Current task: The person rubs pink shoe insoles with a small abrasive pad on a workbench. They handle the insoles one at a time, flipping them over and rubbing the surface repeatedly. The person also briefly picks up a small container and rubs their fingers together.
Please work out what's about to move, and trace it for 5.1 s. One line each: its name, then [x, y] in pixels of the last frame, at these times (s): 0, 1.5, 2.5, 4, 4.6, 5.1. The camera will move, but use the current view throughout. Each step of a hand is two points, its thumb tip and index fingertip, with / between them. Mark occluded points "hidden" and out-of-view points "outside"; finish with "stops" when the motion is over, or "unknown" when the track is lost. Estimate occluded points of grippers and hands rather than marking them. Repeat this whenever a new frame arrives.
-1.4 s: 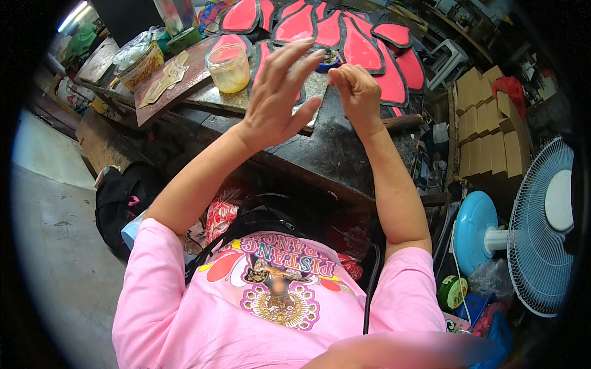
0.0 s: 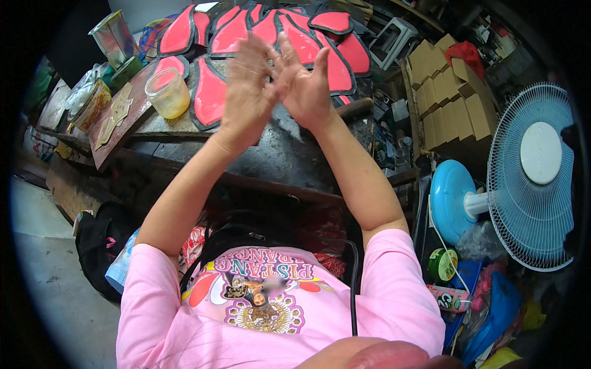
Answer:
left hand: [296, 90]/[266, 40] [244, 82]/[250, 91] [228, 91]/[240, 105] [250, 86]/[258, 94] [225, 56]/[253, 82] [260, 84]/[256, 97]
right hand: [333, 49]/[272, 39] [260, 109]/[229, 69] [271, 102]/[223, 78] [278, 114]/[262, 48] [248, 141]/[239, 60] [255, 131]/[248, 52]

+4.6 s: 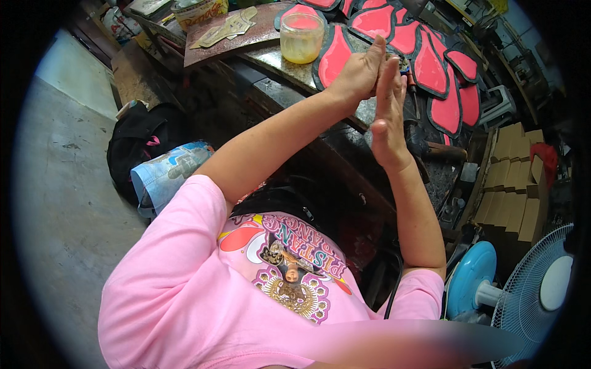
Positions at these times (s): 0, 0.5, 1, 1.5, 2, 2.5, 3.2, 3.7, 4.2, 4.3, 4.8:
left hand: [380, 39]/[389, 78] [395, 83]/[381, 91] [381, 64]/[381, 60] [382, 60]/[390, 73] [390, 90]/[399, 76] [397, 101]/[387, 91] [400, 121]/[410, 108] [398, 113]/[404, 103] [378, 73]/[372, 64] [381, 89]/[382, 77] [381, 91]/[381, 53]
right hand: [378, 129]/[396, 52] [386, 124]/[408, 51] [412, 120]/[415, 49] [432, 112]/[412, 48] [367, 97]/[382, 76] [350, 109]/[360, 83] [364, 99]/[374, 60] [361, 99]/[370, 66] [357, 102]/[363, 82] stops

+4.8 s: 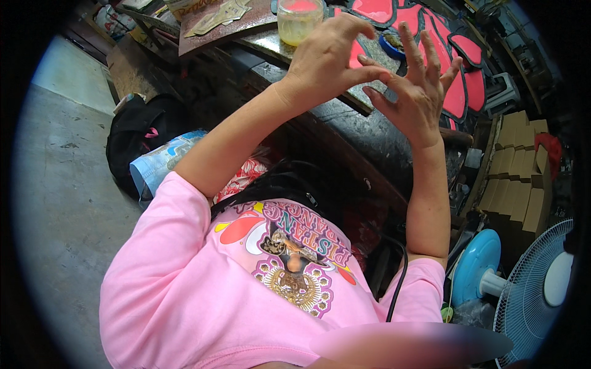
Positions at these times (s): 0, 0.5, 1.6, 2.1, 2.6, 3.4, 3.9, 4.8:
left hand: [385, 72]/[384, 34] [371, 80]/[339, 59] [363, 52]/[360, 61] [387, 89]/[378, 84] [390, 105]/[389, 93] [353, 92]/[341, 90] [315, 44]/[316, 38] [329, 64]/[326, 58]
right hand: [365, 85]/[369, 66] [365, 87]/[364, 65] [361, 87]/[362, 60] [363, 91]/[400, 34] [367, 85]/[405, 30] [344, 113]/[366, 45] [343, 98]/[350, 54] [366, 38]/[389, 32]

